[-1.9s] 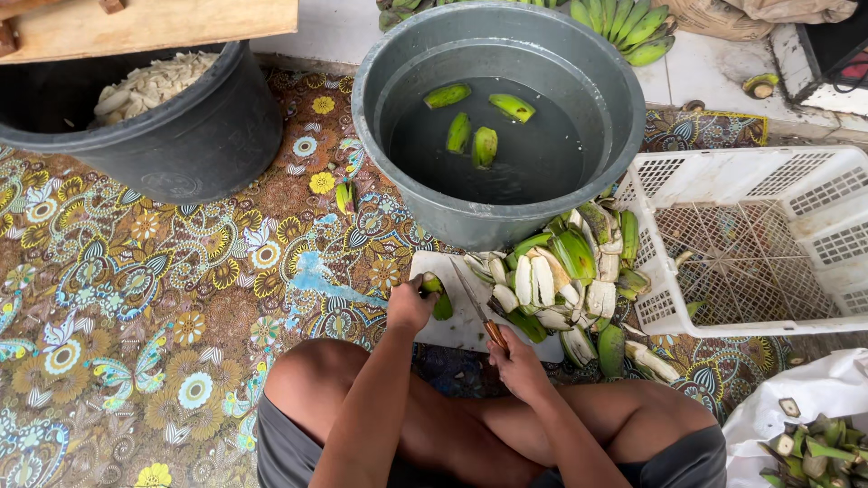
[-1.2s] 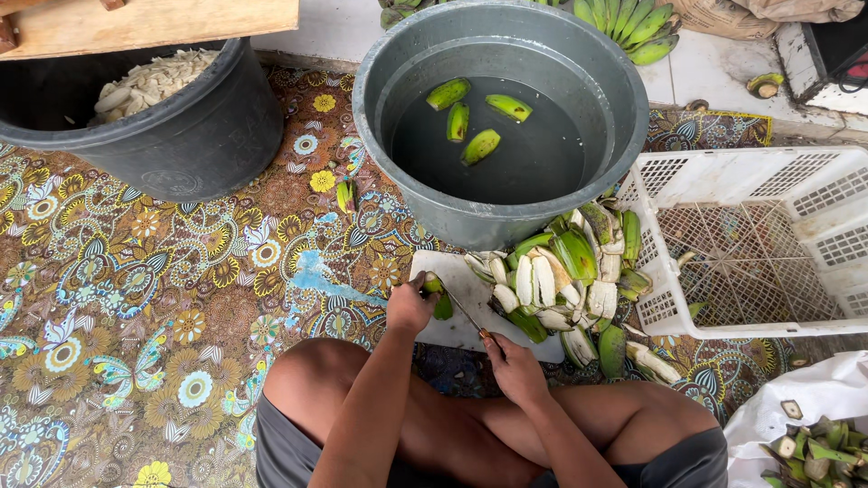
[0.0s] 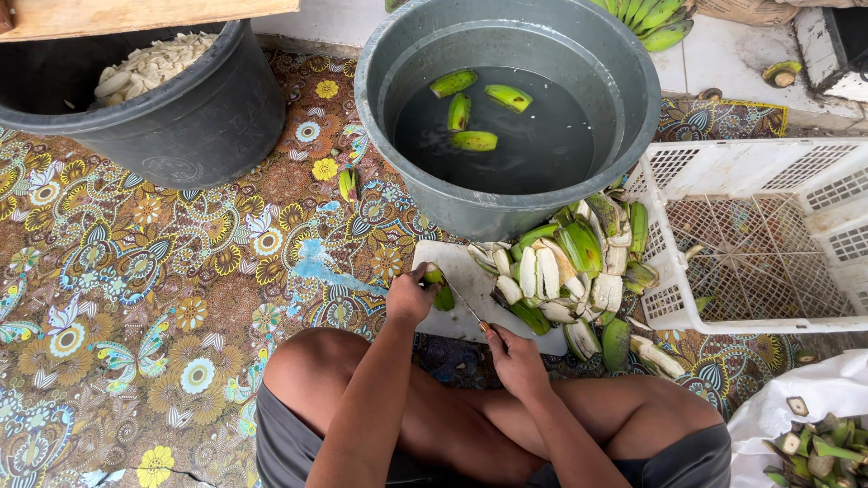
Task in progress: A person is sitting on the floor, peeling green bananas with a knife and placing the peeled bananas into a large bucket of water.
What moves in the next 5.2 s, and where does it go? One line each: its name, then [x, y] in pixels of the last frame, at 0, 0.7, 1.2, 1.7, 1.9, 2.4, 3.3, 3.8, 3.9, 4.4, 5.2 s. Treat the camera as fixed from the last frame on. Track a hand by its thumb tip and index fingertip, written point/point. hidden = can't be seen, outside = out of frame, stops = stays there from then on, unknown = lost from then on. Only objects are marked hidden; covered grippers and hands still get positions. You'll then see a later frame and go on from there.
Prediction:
knife with brown handle: [476, 316] [478, 320] [482, 326] [479, 329] [479, 329] [480, 331] [481, 328] [479, 332] [479, 333] [480, 337] [486, 296]
green banana: [439, 287] [441, 290] [441, 292] [443, 292] [441, 292] [442, 293] [443, 291] [443, 292] [443, 292] [443, 292] [493, 295]
left hand: [437, 286]/[423, 261] [435, 288]/[423, 266] [438, 289]/[423, 267] [440, 289]/[423, 269] [440, 290]/[425, 269] [441, 290]/[426, 269] [440, 289]/[425, 267] [441, 290]/[424, 270] [440, 290]/[425, 269] [442, 290]/[425, 268] [485, 320]/[471, 296]
right hand: [490, 333]/[483, 328] [493, 333]/[491, 330] [501, 340]/[499, 341] [507, 347]/[501, 352] [506, 350]/[498, 355] [502, 352]/[497, 373] [496, 340]/[493, 337] [505, 353]/[504, 355] [506, 353]/[506, 356] [502, 352]/[500, 380] [521, 299]/[532, 297]

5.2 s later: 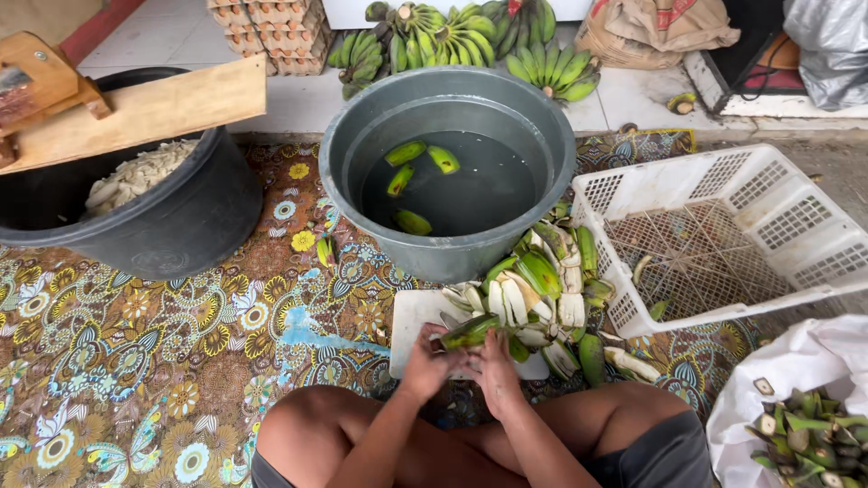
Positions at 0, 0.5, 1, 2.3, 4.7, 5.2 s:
green banana: [468, 332] [495, 350] [491, 348] [484, 361] hidden hidden
left hand: [464, 356]/[448, 336] [490, 365]/[484, 358] [475, 359]/[475, 385] [475, 360]/[476, 370] unknown
right hand: [492, 331]/[505, 329] [505, 345]/[508, 330] [497, 347]/[502, 330] [492, 356]/[491, 339] unknown

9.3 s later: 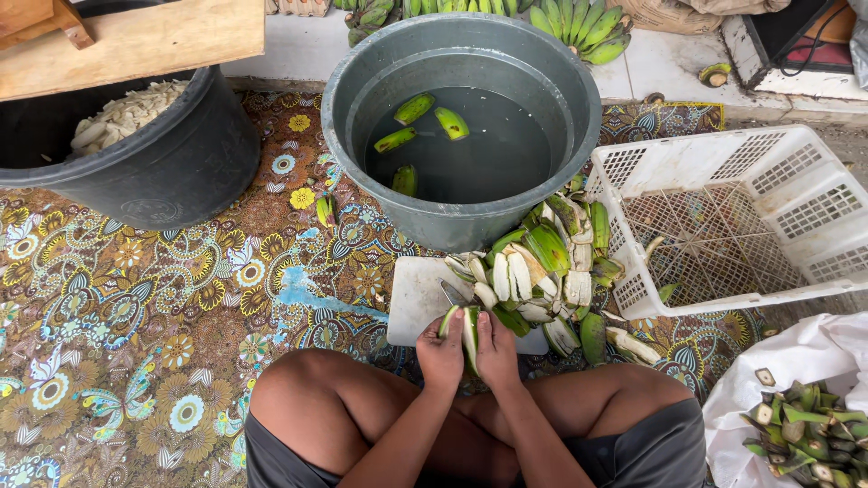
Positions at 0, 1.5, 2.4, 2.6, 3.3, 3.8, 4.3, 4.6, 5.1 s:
green banana: [468, 333] [475, 328] [482, 323] [492, 321] [491, 322] [487, 324] [474, 316] [467, 332] [460, 354]
left hand: [454, 315]/[460, 322] [464, 326]/[467, 340] [479, 336]/[474, 334] [482, 341]/[476, 321] [484, 338]/[476, 324] [469, 338]/[470, 329] [457, 320]/[462, 312] [443, 319]/[449, 312] [414, 310]/[444, 323]
right hand: [485, 313]/[480, 311] [486, 320]/[487, 307] [499, 311]/[498, 307] [513, 311]/[520, 308] [507, 309]/[524, 314] [498, 313]/[494, 321] [489, 326]/[490, 310] [471, 351]/[482, 329] [458, 350]/[460, 347]

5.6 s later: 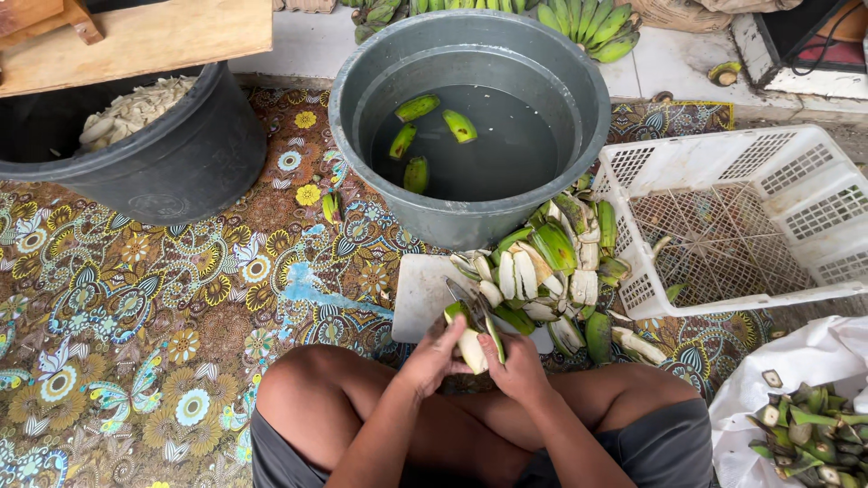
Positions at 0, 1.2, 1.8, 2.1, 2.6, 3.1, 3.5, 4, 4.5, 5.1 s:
green banana: [471, 340] [475, 338] [466, 323] [475, 325] [490, 327] [497, 338] [491, 333] [491, 338] [488, 339] [486, 355]
left hand: [476, 330]/[463, 315] [480, 349]/[474, 319] [485, 329]/[496, 318] [492, 322]/[484, 323] [478, 323]/[477, 347] [487, 339]/[470, 365] [479, 338]/[476, 365] [478, 336]/[473, 365] [477, 347]/[484, 361] [474, 361]/[478, 357]
right hand: [482, 340]/[488, 353] [482, 346]/[479, 336] [498, 316]/[484, 302] [529, 305]/[500, 301] [515, 301]/[488, 306] [518, 307]/[511, 337] [497, 311]/[488, 322] [501, 307]/[483, 308] [499, 306]/[482, 311] [491, 306]/[469, 312]

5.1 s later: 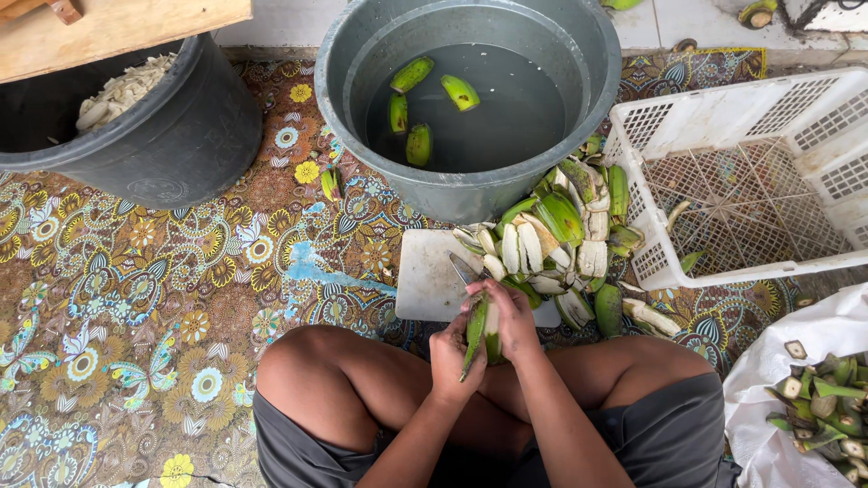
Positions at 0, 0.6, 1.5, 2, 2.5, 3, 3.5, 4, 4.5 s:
green banana: [486, 331] [483, 319] [479, 318] [487, 325] [489, 328] [501, 330] [497, 312] [498, 303] [509, 283]
green banana peel: hidden hidden hidden hidden hidden hidden hidden [448, 292] [480, 243]
left hand: [474, 337]/[477, 334] [472, 328]/[469, 316] [465, 335]/[471, 346] [478, 342]/[479, 337] [482, 336]/[488, 332] [482, 332]/[489, 351] [482, 338]/[479, 329] [444, 307]/[454, 315] [480, 283]/[435, 257]
right hand: [490, 281]/[468, 288] [501, 285]/[498, 315] [490, 281]/[500, 311] [484, 285]/[483, 309] [506, 272]/[491, 287] [509, 274]/[495, 279] [501, 304]/[490, 304] [503, 285]/[492, 302] [501, 294]/[516, 276]

